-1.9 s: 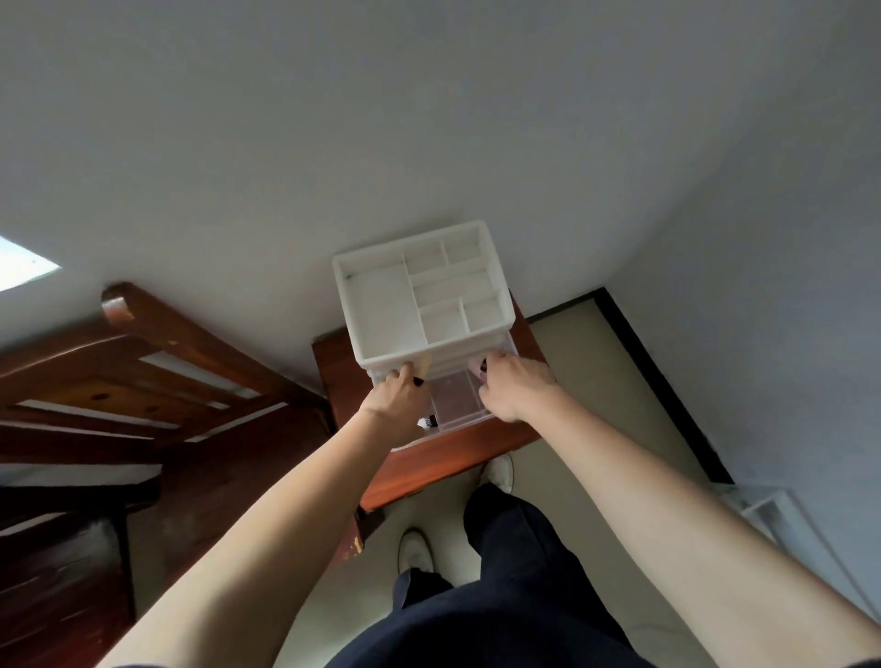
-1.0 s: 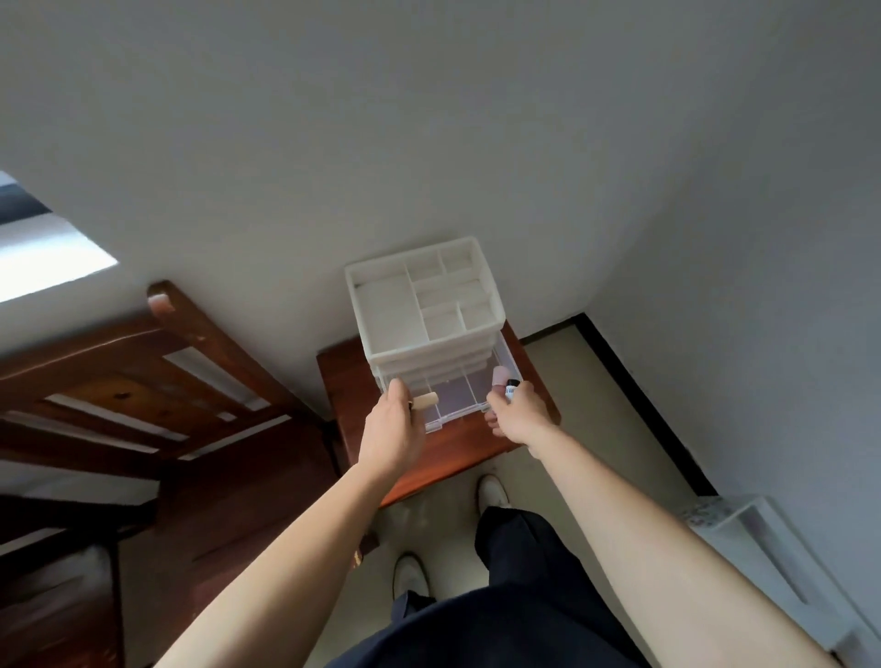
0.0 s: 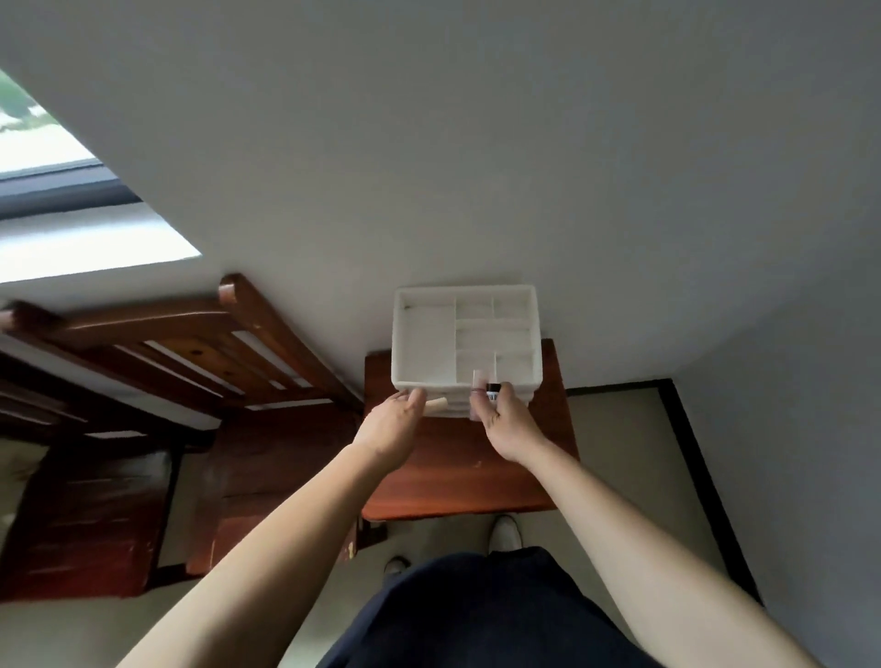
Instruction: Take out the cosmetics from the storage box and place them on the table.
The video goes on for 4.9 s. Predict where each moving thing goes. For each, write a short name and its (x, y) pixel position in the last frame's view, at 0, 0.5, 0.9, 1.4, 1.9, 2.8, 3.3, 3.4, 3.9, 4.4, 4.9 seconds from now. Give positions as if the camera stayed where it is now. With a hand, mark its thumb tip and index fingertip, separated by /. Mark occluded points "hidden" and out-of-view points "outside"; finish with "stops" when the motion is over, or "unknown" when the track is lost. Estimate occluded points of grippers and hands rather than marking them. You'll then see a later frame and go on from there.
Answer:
beige concealer tube with black cap: (434, 405) outside hidden hidden hidden hidden hidden hidden hidden hidden hidden
pink lip gloss tube: (479, 381) (212, 436) outside hidden hidden hidden hidden hidden hidden hidden hidden
small black and white cosmetic bottle: (493, 394) (255, 430) outside hidden hidden hidden hidden hidden hidden hidden hidden
left hand: (398, 432)/(415, 410) (127, 571)/(102, 555) unknown
right hand: (470, 387)/(482, 404) (226, 458)/(218, 443) outside unknown

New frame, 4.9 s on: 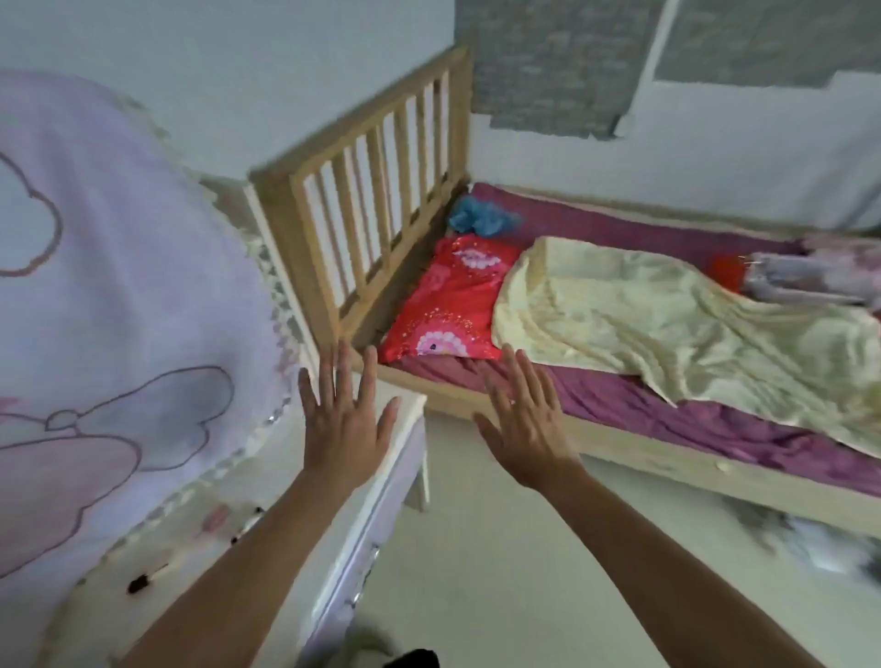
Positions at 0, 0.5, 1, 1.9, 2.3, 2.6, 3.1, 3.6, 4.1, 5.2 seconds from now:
left hand: (395, 399)/(368, 355) outside unknown
right hand: (479, 416)/(485, 371) outside unknown

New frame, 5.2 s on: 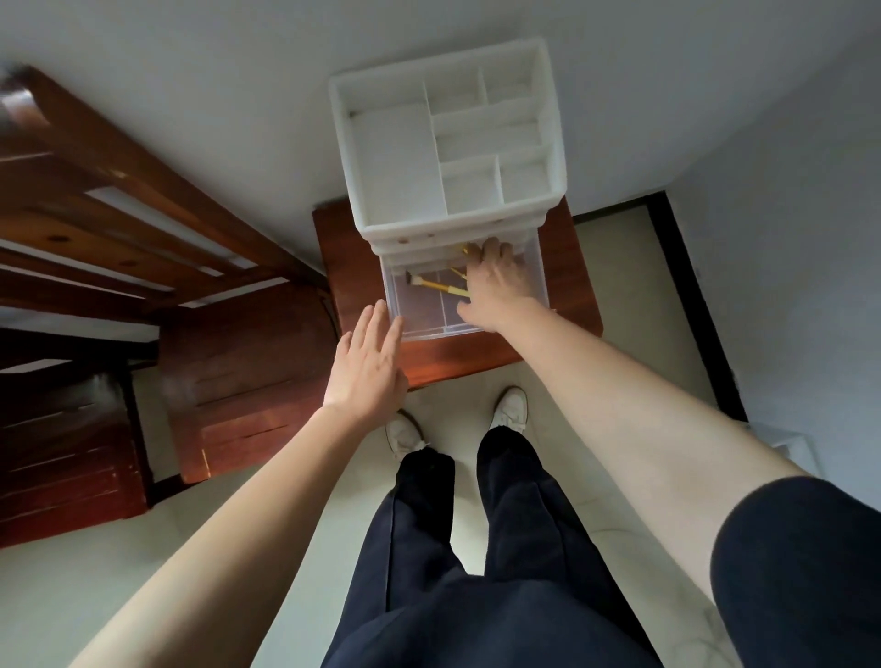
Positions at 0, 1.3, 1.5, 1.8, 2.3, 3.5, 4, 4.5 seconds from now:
yellow makeup brushes: (447, 287) (559, 244) (565, 235) (565, 281) (336, 235) outside outside outside
clear plastic middle drawer: (461, 292) (461, 251) stops
left hand: (394, 371)/(394, 315) (409, 258)/(368, 243) (412, 255)/(389, 234) (393, 271)/(373, 244) (168, 354)/(58, 298) outside outside outside
right hand: (466, 300)/(476, 252) (555, 218)/(538, 224) (553, 205)/(534, 214) (542, 256)/(535, 268) (333, 232)/(332, 230) outside outside outside

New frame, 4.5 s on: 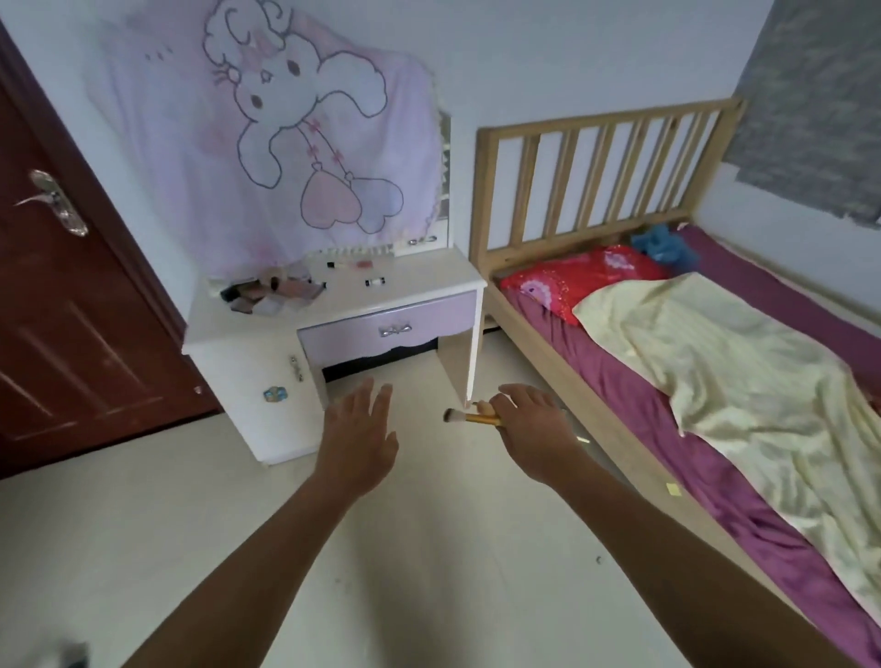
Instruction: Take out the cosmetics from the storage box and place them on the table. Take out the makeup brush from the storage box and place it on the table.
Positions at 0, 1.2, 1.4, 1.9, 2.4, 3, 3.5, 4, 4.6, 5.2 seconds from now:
yellow makeup brushes: (496, 420) (366, 255) (349, 267) (337, 262) hidden hidden hidden hidden hidden hidden
left hand: (390, 445)/(382, 397) (328, 262)/(321, 253) (318, 267)/(314, 258) (311, 268)/(308, 272) (386, 194)/(393, 179) (516, 633)/(619, 650) unknown
right hand: (497, 425)/(502, 412) (369, 252)/(369, 254) (355, 265)/(352, 264) (342, 261)/(346, 256) (422, 216)/(443, 205) outside unknown

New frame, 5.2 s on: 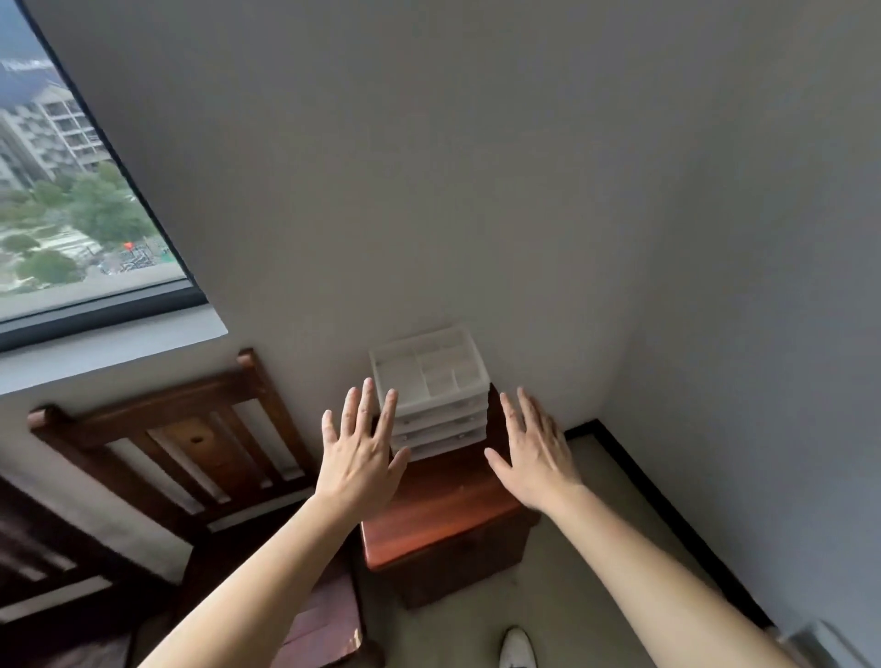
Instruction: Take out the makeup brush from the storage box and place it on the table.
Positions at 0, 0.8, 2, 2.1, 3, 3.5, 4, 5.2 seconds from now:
long black makeup pencil: hidden hidden (450, 453) (450, 453) (443, 485) (441, 480) (483, 474) (402, 465)
pair of black makeup pencils: hidden hidden (456, 446) (456, 446) (453, 480) (450, 479) (495, 473) (426, 459)
clear plastic bottom drawer: (445, 445) (450, 442) (450, 461) (450, 461) (450, 461) (451, 463) (452, 464) (449, 447)
left hand: (409, 444)/(388, 388) (415, 426)/(415, 394) (417, 462)/(407, 434) (423, 478)/(416, 463) (442, 498)/(409, 466) (432, 496)/(395, 464) (443, 482)/(401, 464) (385, 452)/(381, 486)
right hand: (486, 441)/(509, 385) (441, 452)/(447, 444) (468, 461)/(468, 459) (464, 461)/(459, 447) (443, 469)/(460, 475) (440, 464)/(464, 482) (474, 480)/(504, 488) (419, 459)/(431, 457)

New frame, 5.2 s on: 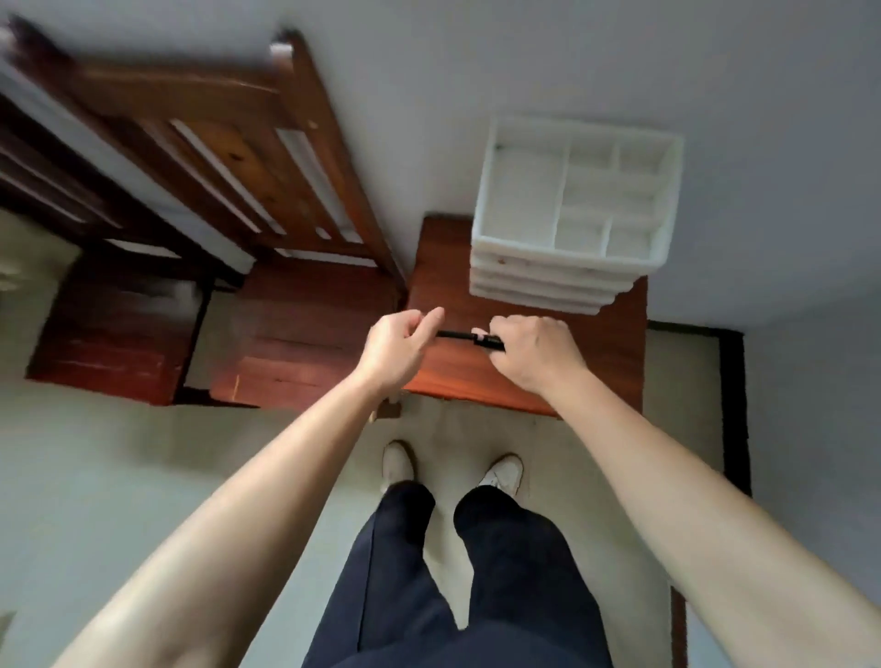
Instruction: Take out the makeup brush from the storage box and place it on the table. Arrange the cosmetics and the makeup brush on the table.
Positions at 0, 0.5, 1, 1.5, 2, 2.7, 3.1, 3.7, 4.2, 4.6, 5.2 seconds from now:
long black makeup pencil: (454, 335) outside hidden hidden hidden hidden hidden hidden hidden hidden hidden
pair of black makeup pencils: (490, 343) (20, 543) outside outside hidden hidden hidden hidden hidden hidden hidden
left hand: (438, 308)/(415, 350) outside outside unknown
right hand: (482, 336)/(500, 337) outside/(57, 525) outside unknown

